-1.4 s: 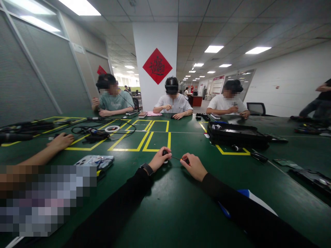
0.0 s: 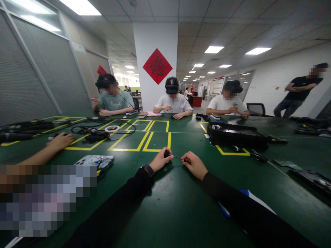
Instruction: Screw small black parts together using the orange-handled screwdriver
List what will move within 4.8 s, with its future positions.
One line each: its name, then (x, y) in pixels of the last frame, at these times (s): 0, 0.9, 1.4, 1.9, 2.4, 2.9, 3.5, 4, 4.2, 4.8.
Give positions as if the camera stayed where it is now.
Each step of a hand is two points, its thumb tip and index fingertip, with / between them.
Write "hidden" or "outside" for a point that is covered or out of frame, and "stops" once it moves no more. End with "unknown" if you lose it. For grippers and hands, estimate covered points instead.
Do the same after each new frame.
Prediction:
left hand: (173, 156)/(172, 154) (171, 153)/(171, 153) (167, 151)/(167, 152) (166, 149)/(165, 151) (166, 147)/(168, 152) (168, 149)/(168, 152) (169, 150)/(169, 152) (172, 155)/(172, 154) stops

